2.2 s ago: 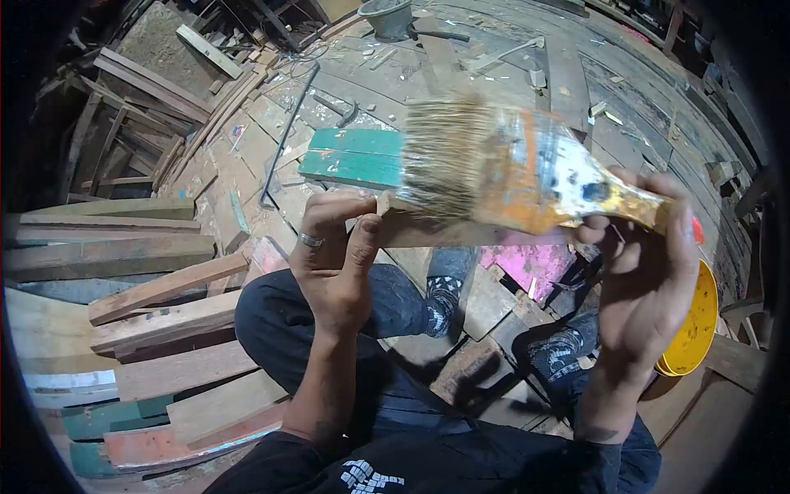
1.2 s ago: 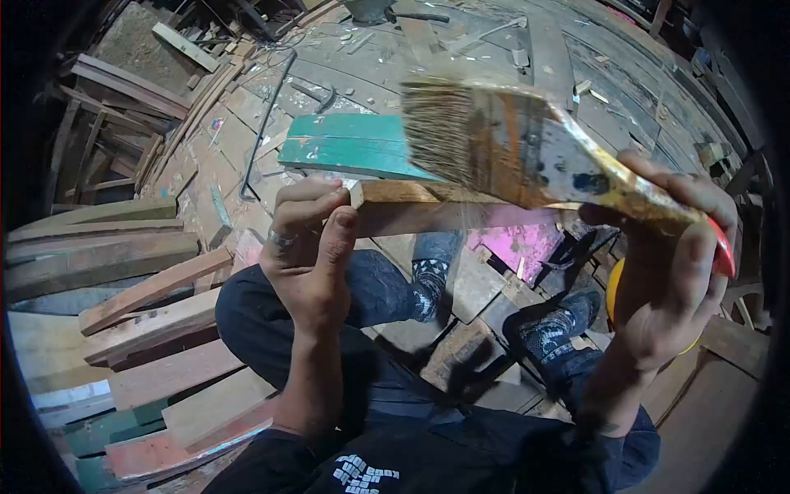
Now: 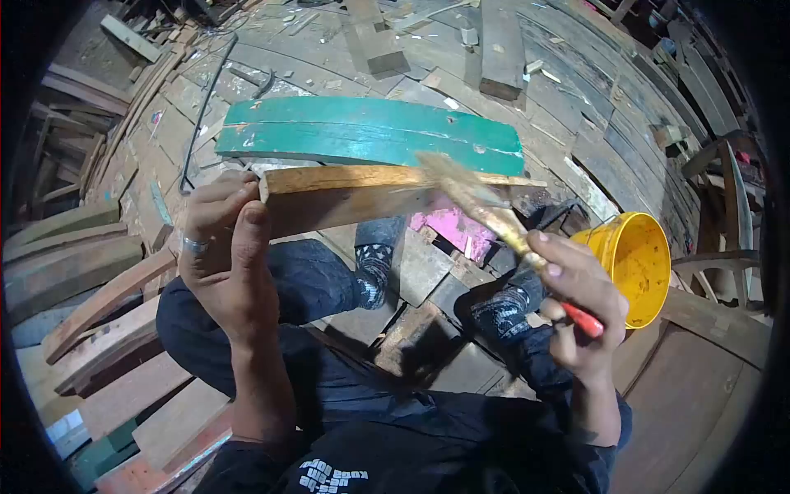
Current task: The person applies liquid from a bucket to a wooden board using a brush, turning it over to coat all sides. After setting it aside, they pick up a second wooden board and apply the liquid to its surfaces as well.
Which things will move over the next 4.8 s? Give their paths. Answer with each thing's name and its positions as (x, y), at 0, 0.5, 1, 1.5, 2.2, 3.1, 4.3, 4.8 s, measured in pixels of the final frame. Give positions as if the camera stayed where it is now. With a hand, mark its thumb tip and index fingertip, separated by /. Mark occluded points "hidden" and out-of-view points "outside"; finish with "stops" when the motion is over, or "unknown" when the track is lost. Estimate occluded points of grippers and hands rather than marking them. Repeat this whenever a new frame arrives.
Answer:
paintbrush with red-tipped handle: (504, 226) (529, 207) (500, 268) (570, 206) (517, 253) (568, 194) (577, 178) (586, 171)
brown wooden board: (377, 195) (384, 197) (386, 196) (392, 198) (388, 197) (414, 200) (418, 195) (425, 193)
left hand: (254, 213)/(247, 197) (252, 216)/(251, 199) (256, 224)/(253, 204) (257, 221)/(251, 200) (246, 223)/(242, 214) (230, 218)/(239, 216) (225, 226)/(222, 194) (226, 225)/(228, 194)
right hand: (535, 300)/(544, 272) (572, 261)/(578, 235) (600, 355)/(586, 306) (628, 248)/(624, 223) (572, 309)/(582, 280) (608, 211)/(601, 197) (587, 181)/(587, 176) (595, 176)/(595, 172)

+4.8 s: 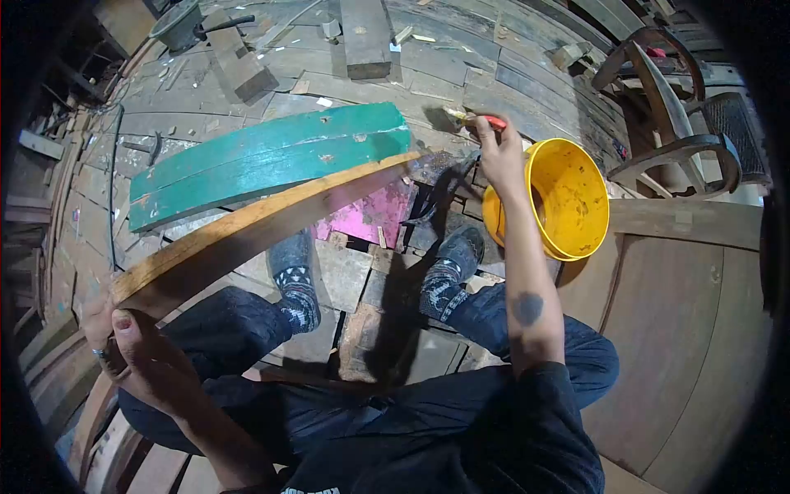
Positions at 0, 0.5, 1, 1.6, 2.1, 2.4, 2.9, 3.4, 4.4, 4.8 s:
paintbrush with red-tipped handle: (465, 120) (432, 117) (457, 164) (413, 153) (436, 167) (428, 151) (449, 163) (449, 152) (461, 158) (446, 164)
brown wooden board: (272, 220) (279, 216) (279, 219) (276, 220) (278, 218) (273, 213) (278, 211) (284, 209) (292, 206) (282, 208)
left hand: (116, 323)/(114, 293) (108, 302)/(112, 288) (113, 300)/(120, 295) (112, 295)/(114, 271) (135, 316)/(112, 266) (131, 312)/(108, 264) unknown
right hand: (477, 121)/(476, 117) (472, 113)/(460, 109) (469, 169)/(467, 161) (472, 152)/(448, 149) (448, 165)/(447, 161) (483, 140)/(462, 138) (483, 169)/(471, 167) (463, 167)/(463, 157) (475, 168)/(471, 162) (465, 166)/(463, 164)

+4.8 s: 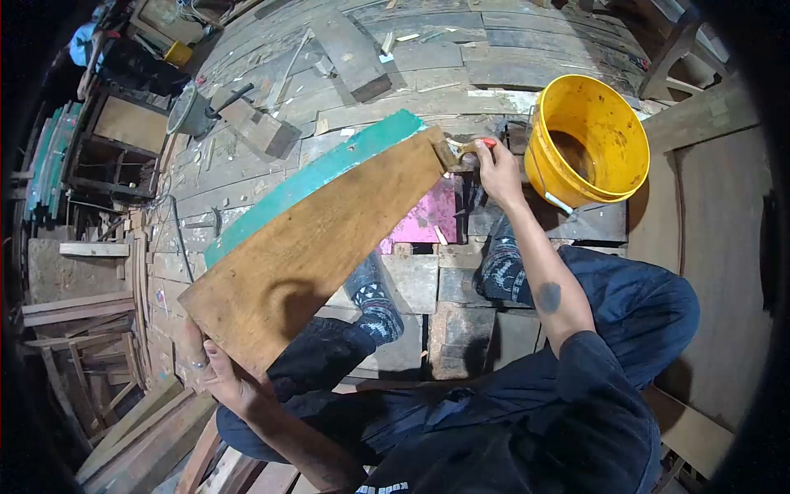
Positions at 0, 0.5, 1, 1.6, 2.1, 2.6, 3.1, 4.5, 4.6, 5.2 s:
paintbrush with red-tipped handle: (462, 148) (423, 148) (350, 197) (228, 295) (361, 171) (228, 321) (439, 115) (259, 360) (275, 331) (431, 179)
brown wooden board: (315, 241) (298, 252) (277, 268) (294, 290) (272, 278) (300, 245) (291, 259) (298, 251) (296, 254) (290, 264)
left hand: (209, 346)/(189, 317) (207, 343)/(188, 314) (201, 342)/(195, 310) (190, 348)/(196, 307) (193, 352)/(197, 311) (184, 355)/(194, 310) (187, 356)/(192, 311) (215, 342)/(201, 314) stops
right hand: (479, 143)/(479, 141) (457, 126)/(446, 134) (408, 161)/(385, 166) (278, 277)/(259, 245) (379, 166)/(377, 155) (266, 382)/(236, 355) (461, 118)/(458, 109) (314, 388)/(290, 352) (330, 324)/(312, 294) (466, 165)/(448, 170)

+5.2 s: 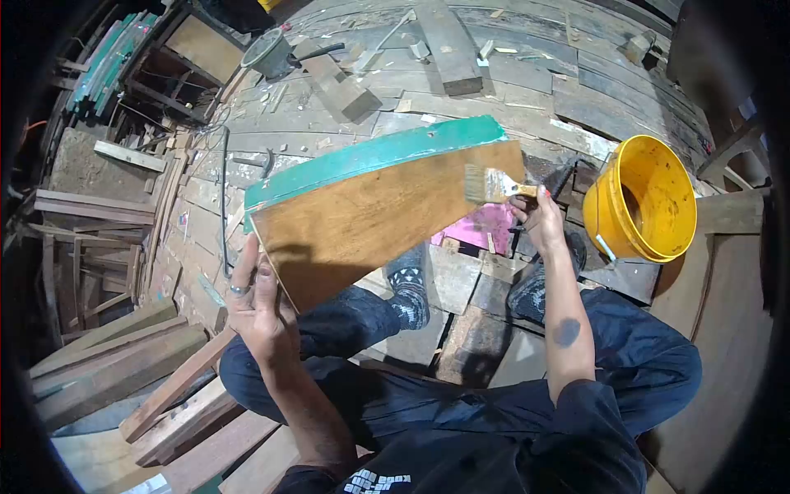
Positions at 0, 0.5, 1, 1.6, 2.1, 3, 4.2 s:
paintbrush with red-tipped handle: (506, 186) (555, 182) (522, 161) (400, 264) (468, 180) (537, 152) (558, 147)
brown wooden board: (377, 216) (387, 208) (386, 210) (372, 214) (382, 222) (406, 202) (411, 206)
left hand: (263, 268)/(254, 237) (263, 271)/(252, 236) (263, 272)/(251, 237) (267, 270)/(258, 239) (260, 275)/(251, 240) (248, 269)/(240, 237) (291, 301)/(256, 238)
right hand: (543, 184)/(523, 184) (570, 189)/(568, 182) (538, 162)/(540, 156) (466, 329)/(456, 271) (532, 159)/(510, 155) (550, 160)/(548, 151) (580, 160)/(572, 154)

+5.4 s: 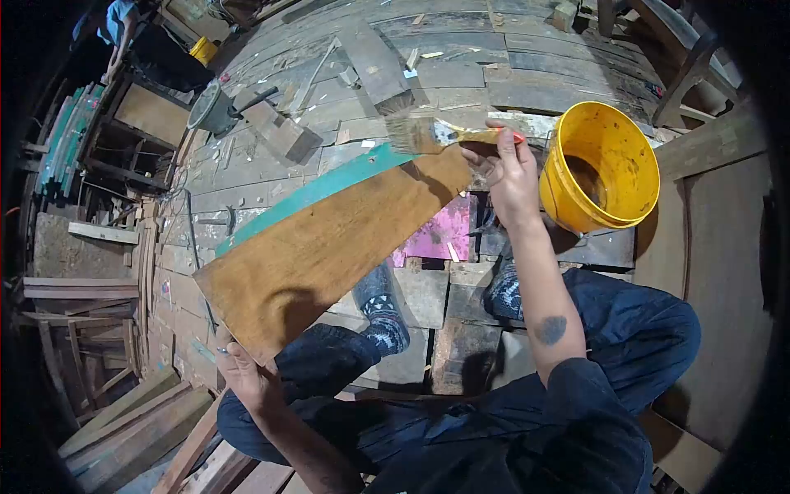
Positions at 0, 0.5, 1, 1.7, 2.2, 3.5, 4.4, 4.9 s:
paintbrush with red-tipped handle: (452, 135) (487, 166) (477, 159) (488, 179) (477, 170) (452, 170) (574, 124) (612, 133)
brown wooden board: (333, 245) (333, 242) (332, 243) (338, 243) (331, 247) (313, 275) (382, 279) (401, 192)
left hand: (226, 346)/(234, 313) (225, 344)/(237, 312) (227, 347)/(232, 310) (228, 352)/(232, 312) (239, 346)/(236, 313) (261, 372)/(240, 327) (336, 397)/(297, 379) (250, 217)/(234, 192)
right hand: (509, 132)/(486, 127) (499, 172)/(497, 163) (497, 165)/(493, 155) (503, 161)/(504, 164) (486, 164)/(488, 163) (485, 147)/(482, 147) (617, 132)/(609, 127) (647, 142)/(641, 137)

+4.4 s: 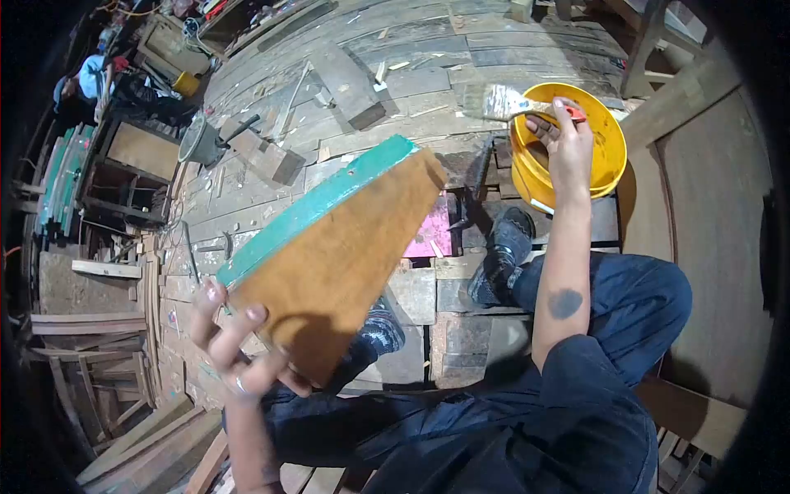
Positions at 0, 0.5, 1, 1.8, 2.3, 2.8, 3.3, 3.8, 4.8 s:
paintbrush with red-tipped handle: (518, 105) (561, 107) (565, 129) (561, 137) (552, 55) (421, 90) (368, 127) (314, 195) (468, 134)
brown wooden board: (339, 259) (344, 185) (330, 172) (324, 186) (291, 201) (283, 222) (284, 222) (243, 247) (299, 208)
left hand: (310, 366)/(274, 349) (229, 214)/(217, 200) (204, 183)/(201, 182) (210, 232)/(205, 218) (220, 238)/(203, 220) (237, 266)/(198, 225) (226, 258)/(208, 234) (230, 255)/(219, 243) (213, 249)/(220, 247)
right hand: (560, 103)/(554, 100) (596, 107)/(591, 104) (567, 118)/(566, 110) (566, 122)/(567, 120) (589, 48)/(580, 51) (503, 45)/(472, 49) (468, 76)/(427, 80) (388, 157)/(374, 145) (484, 125)/(483, 127)

